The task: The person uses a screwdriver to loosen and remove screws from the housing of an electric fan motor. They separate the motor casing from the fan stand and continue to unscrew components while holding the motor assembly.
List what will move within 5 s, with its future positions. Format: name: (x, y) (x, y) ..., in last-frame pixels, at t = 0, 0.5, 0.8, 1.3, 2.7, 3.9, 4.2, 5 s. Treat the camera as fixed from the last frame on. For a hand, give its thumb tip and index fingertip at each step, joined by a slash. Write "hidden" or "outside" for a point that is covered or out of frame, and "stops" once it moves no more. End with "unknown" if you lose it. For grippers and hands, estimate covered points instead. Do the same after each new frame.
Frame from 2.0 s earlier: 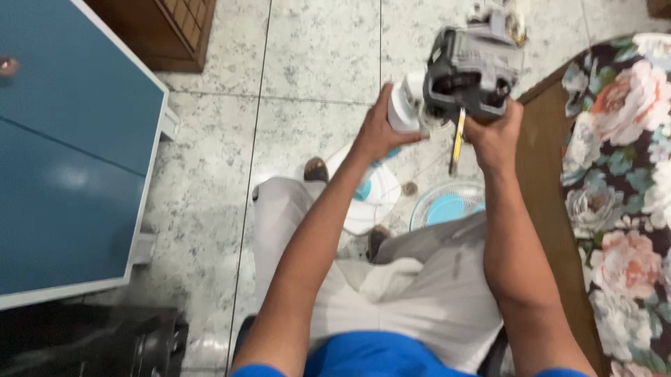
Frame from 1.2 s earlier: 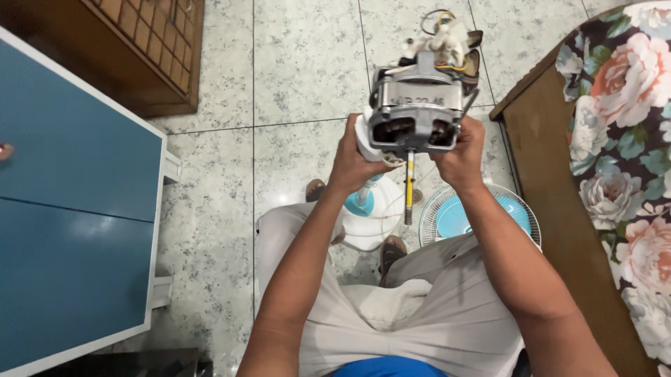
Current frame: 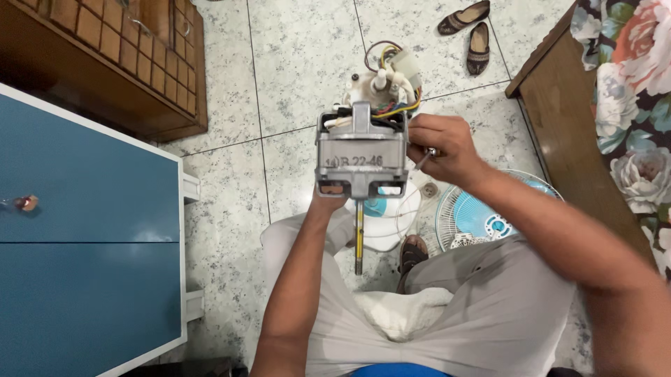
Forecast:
white pedestal fan with exposed metal motor: (362, 157) (377, 145) (374, 148) (355, 142) (344, 140) (347, 139) (355, 149) (343, 146)
yellow-handled screwdriver: (429, 155) (450, 149) (439, 153) (438, 156) (430, 154) (419, 149) (433, 146) (422, 142)
left hand: (348, 180)/(351, 173) (379, 184)/(339, 127) (385, 200)/(330, 131) (375, 195)/(351, 154) (365, 195)/(328, 127) (366, 195)/(330, 132) (371, 196)/(358, 163) (363, 197)/(349, 162)
right hand: (406, 146)/(406, 138) (416, 144)/(418, 128) (405, 149)/(407, 145) (401, 154)/(401, 146) (390, 151)/(392, 146) (378, 150)/(387, 138) (398, 137)/(399, 133) (390, 144)/(391, 139)

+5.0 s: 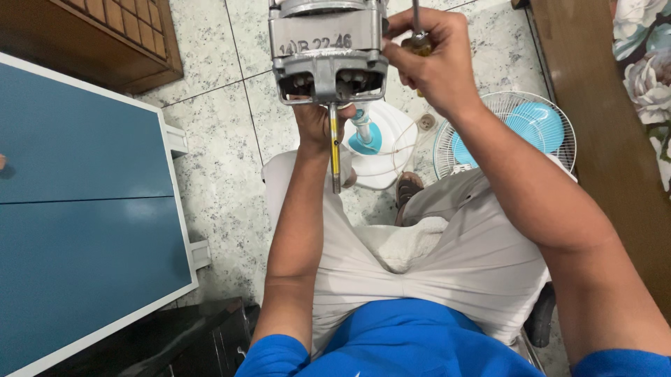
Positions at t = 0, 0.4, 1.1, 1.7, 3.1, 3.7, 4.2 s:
white pedestal fan with exposed metal motor: (329, 58) (329, 57) (338, 53) (334, 52) (243, 82) (242, 93) (272, 58)
yellow-handled screwdriver: (418, 38) (419, 42) (420, 41) (435, 36) hidden (538, 160) (550, 139)
left hand: (356, 114)/(339, 78) (355, 115)/(337, 78) (361, 110)/(346, 80) (359, 110)/(344, 77) (297, 132)/(293, 103) (254, 153)/(229, 99) (342, 100)/(295, 78)

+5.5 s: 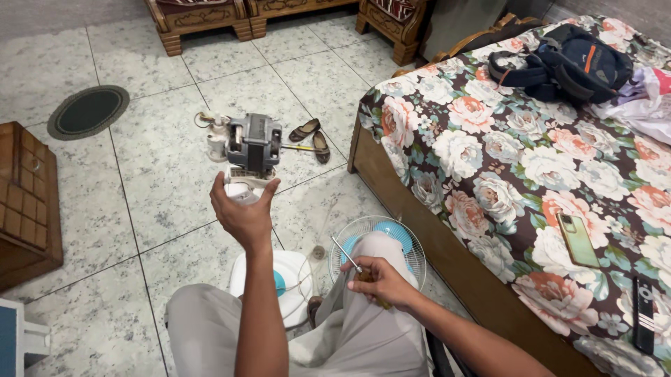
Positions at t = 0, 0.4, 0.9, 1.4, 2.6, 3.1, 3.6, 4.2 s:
white pedestal fan with exposed metal motor: (253, 152) (259, 161) (254, 167) (252, 186) (253, 213) (257, 204) stops
yellow-handled screwdriver: (362, 273) (362, 276) (366, 271) (367, 267) (309, 244) (314, 241) (319, 249) (324, 250)
left hand: (279, 184)/(224, 175) (265, 205)/(248, 169) (263, 190)/(236, 179) (260, 206)/(239, 184) (230, 232)/(237, 208) (238, 227)/(243, 207) (240, 227)/(252, 216) (240, 227)/(252, 211)
right hand: (348, 287)/(341, 273) (351, 292)/(343, 277) (359, 286)/(347, 262) (369, 279)/(354, 259) (317, 247)/(298, 235) (319, 251)/(306, 233) (328, 253)/(314, 239) (327, 260)/(316, 240)

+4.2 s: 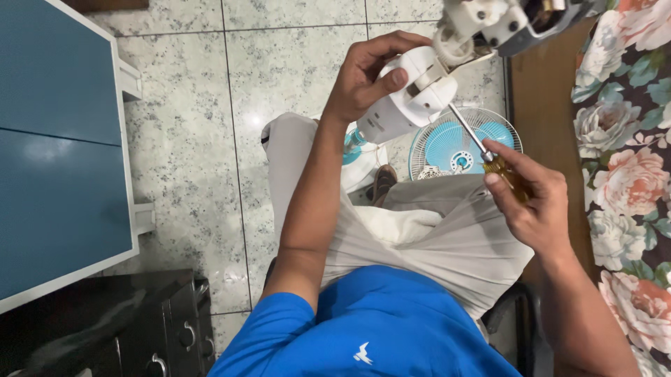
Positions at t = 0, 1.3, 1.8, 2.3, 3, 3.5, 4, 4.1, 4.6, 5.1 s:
white pedestal fan with exposed metal motor: (449, 58) outside outside outside (308, 26) (317, 44) (320, 53) (321, 53) (315, 56) (318, 61)
yellow-handled screwdriver: (492, 162) (506, 191) (490, 186) (497, 195) (478, 111) (460, 99) (465, 97) (465, 96) (464, 101) (469, 104)
left hand: (407, 78)/(425, 56) (405, 65)/outside (419, 53)/outside (416, 43)/outside (354, 69)/(346, 7) (335, 65)/(320, 13) (339, 70)/(324, 20) (339, 70)/(323, 20) (338, 73)/(322, 23) (335, 75)/(320, 27)
right hand: (487, 176)/(488, 144) (502, 201)/(506, 172) (489, 198)/(492, 178) (494, 208)/(498, 188) (493, 127)/(481, 103) (484, 103)/(459, 92) (466, 121)/(468, 91) (464, 121)/(466, 92) (470, 119)/(467, 90) (488, 115)/(467, 94)

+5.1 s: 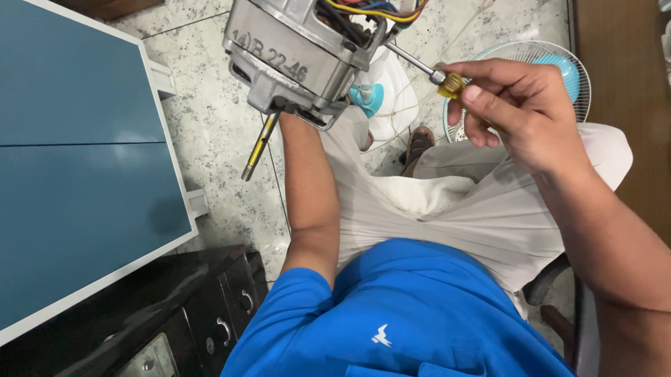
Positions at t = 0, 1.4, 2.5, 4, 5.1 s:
white pedestal fan with exposed metal motor: (304, 54) (181, 119) (196, 103) (242, 90) (242, 90)
yellow-handled screwdriver: (448, 83) (454, 99) (440, 86) (438, 79) (448, 76)
left hand: (322, 66)/(302, 17) (247, 92)/(223, 37) (261, 83)/(241, 40) (421, 91)/(422, 85) (467, 89)/(464, 69)
right hand: (469, 92)/(446, 70) (474, 119)/(447, 77) (464, 98)/(424, 69) (451, 85)/(457, 100) (469, 107)/(494, 93)

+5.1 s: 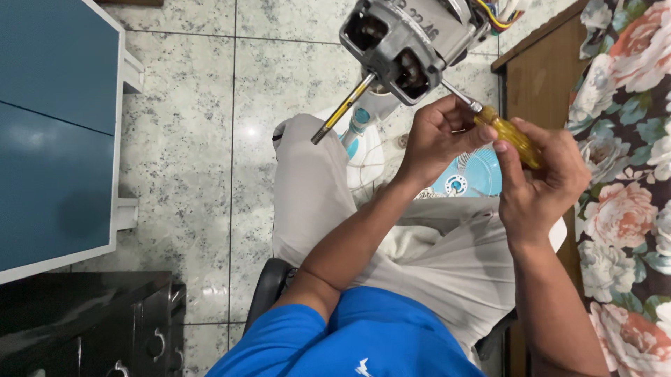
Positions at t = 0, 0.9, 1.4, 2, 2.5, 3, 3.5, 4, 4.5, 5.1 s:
yellow-handled screwdriver: (485, 115) (488, 124) (464, 154) (466, 150) (491, 127) (502, 123) (507, 132) (505, 144) (497, 120) (501, 119)
left hand: (488, 131)/(483, 119) (489, 132)/(488, 114) (482, 160)/(493, 138) (495, 167)/(491, 137) (491, 123)/(478, 141) (496, 124)/(488, 135) (489, 126)/(495, 123) (500, 131)/(495, 138) (493, 139)/(500, 124) (488, 130)/(499, 124)
right hand: (498, 140)/(516, 135) (504, 165)/(521, 148) (485, 193)/(504, 157) (491, 197)/(498, 160) (489, 170)/(500, 139) (493, 164)/(497, 144) (495, 160)/(492, 151) (498, 157)/(488, 156) (518, 159)/(502, 152) (510, 151)/(500, 141)

